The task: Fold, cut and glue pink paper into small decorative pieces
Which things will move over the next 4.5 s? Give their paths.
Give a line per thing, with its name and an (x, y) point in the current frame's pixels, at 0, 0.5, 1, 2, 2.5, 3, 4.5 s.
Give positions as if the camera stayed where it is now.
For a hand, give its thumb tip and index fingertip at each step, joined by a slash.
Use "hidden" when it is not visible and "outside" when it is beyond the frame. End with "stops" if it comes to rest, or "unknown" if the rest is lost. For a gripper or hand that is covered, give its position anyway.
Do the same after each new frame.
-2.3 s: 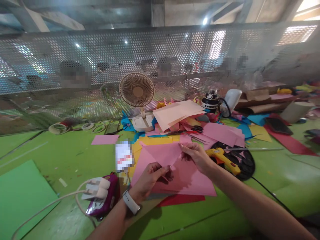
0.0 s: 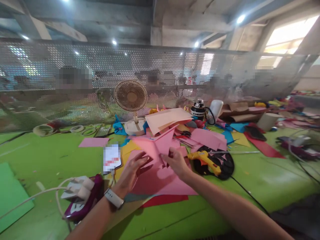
folded pink paper: (156, 147) (150, 151) (146, 149) (145, 149) (135, 145) (140, 146) (141, 146)
black-handled scissors: (184, 133) (184, 133) (184, 133) (186, 148) (161, 169) stops
left hand: (146, 159)/(147, 155) (143, 155)/(145, 159) (140, 153)/(142, 157) (137, 155)/(142, 159) (130, 151)/(131, 159) (133, 152)/(134, 161) (134, 153)/(137, 161)
right hand: (162, 154)/(166, 156) (170, 142)/(169, 145) (191, 134)/(190, 134) (187, 151)/(189, 153) (163, 171)/(170, 177) stops

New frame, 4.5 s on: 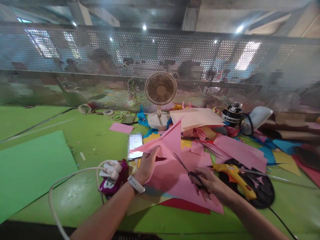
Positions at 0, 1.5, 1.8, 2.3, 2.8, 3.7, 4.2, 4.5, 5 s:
folded pink paper: (167, 143) (168, 144) (170, 146) (173, 147) (176, 150) (179, 153) stops
left hand: (159, 148)/(161, 156) (160, 149)/(164, 153) (161, 151)/(165, 151) (164, 155)/(168, 154) (166, 156)/(169, 157) (168, 157)/(173, 161) (170, 157)/(174, 160) (170, 157)/(174, 161) (169, 159)/(173, 158)

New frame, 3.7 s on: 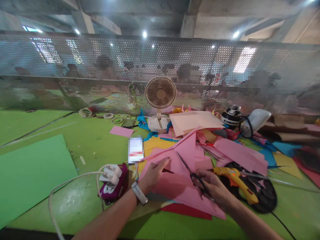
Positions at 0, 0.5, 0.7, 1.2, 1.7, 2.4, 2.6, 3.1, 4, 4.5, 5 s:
folded pink paper: (179, 156) (179, 156) (179, 156) (180, 156) (179, 156) (166, 145) (164, 142) (172, 152) (181, 180) (176, 180) (175, 180)
black-handled scissors: (191, 173) (191, 173) (191, 173) (191, 173) (191, 173) (191, 176) (192, 173) (210, 148) (213, 149) stops
left hand: (169, 160)/(174, 165) (170, 160)/(175, 164) (170, 161)/(175, 164) (170, 163)/(174, 162) (166, 169)/(172, 164) (157, 158)/(160, 150) (155, 157)/(158, 148) (162, 153)/(163, 155) (176, 176)/(178, 172) (172, 168)/(175, 169) (171, 169)/(175, 168)
right hand: (193, 178)/(197, 184) (191, 176)/(195, 182) (193, 176)/(195, 182) (193, 175)/(194, 181) (192, 176)/(194, 180) (192, 180)/(196, 185) (195, 178)/(199, 181) (218, 147)/(217, 147) (189, 181)/(185, 180) (184, 172)/(184, 171) (184, 173)/(182, 170)

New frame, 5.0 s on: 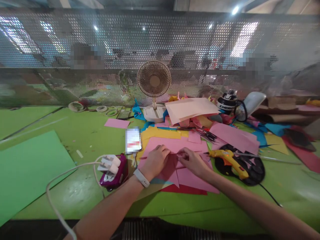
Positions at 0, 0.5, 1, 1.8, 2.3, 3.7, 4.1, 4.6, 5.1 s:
folded pink paper: (173, 165) (175, 163) (175, 160) (174, 160) (175, 160) (175, 159) (176, 160) (177, 161) (179, 165)
left hand: (168, 155)/(171, 154) (168, 171)/(170, 171) (169, 173)/(175, 168) (170, 174)/(173, 173) (170, 175)/(173, 173) (175, 178)/(178, 172) (174, 178)/(177, 173) (176, 180)/(174, 179) (179, 181)/(176, 177)
right hand: (181, 158)/(178, 155) (180, 156)/(177, 152) (180, 156)/(176, 151) (180, 156)/(175, 152) (179, 156)/(176, 153) (180, 156)/(176, 152) (181, 154)/(178, 152) (182, 183)/(177, 163) (194, 181)/(189, 166)

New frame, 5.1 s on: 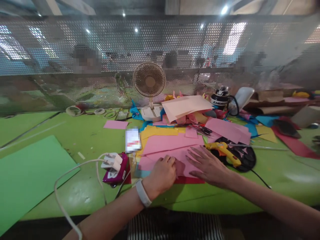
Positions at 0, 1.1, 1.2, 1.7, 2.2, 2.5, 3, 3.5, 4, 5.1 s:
folded pink paper: (178, 159) (177, 158) (177, 158) (172, 159) (170, 160) (168, 160) (170, 159) (169, 158) (170, 158) (173, 155)
left hand: (178, 173)/(175, 170) (181, 162)/(172, 167) (179, 162)/(170, 168) (163, 153)/(165, 150) (161, 157)/(167, 151) (161, 157)/(165, 154) (164, 169)/(168, 155) (166, 161)/(167, 153) (165, 160)/(169, 153) (168, 170)/(174, 157)
right hand: (191, 172)/(186, 159) (182, 161)/(189, 162) (182, 162)/(189, 162) (182, 164)/(190, 164) (179, 168)/(179, 169) (176, 165)/(172, 166) (175, 164)/(171, 165) (171, 157)/(175, 161) (173, 158)/(174, 160) (176, 170)/(174, 157)

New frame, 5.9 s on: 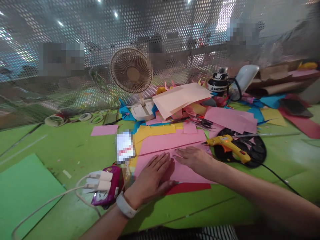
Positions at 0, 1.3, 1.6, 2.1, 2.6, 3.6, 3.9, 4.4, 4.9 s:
folded pink paper: (173, 157) (173, 157) (173, 157) (172, 158) (173, 160) (171, 162) (173, 162) (173, 163) (170, 163)
left hand: (174, 184)/(175, 159) (176, 183)/(175, 160) (177, 184)/(176, 161) (178, 187)/(175, 161) (179, 189)/(175, 162) (165, 187)/(164, 166) (178, 161)/(168, 173) (174, 167)/(165, 173) (161, 167)/(155, 176)
right hand: (187, 161)/(174, 158) (187, 161)/(175, 157) (186, 162)/(174, 156) (181, 159)/(172, 155) (178, 162)/(179, 162) (177, 164)/(181, 164) (178, 164)/(181, 164) (175, 167)/(182, 164) (177, 164)/(182, 164)

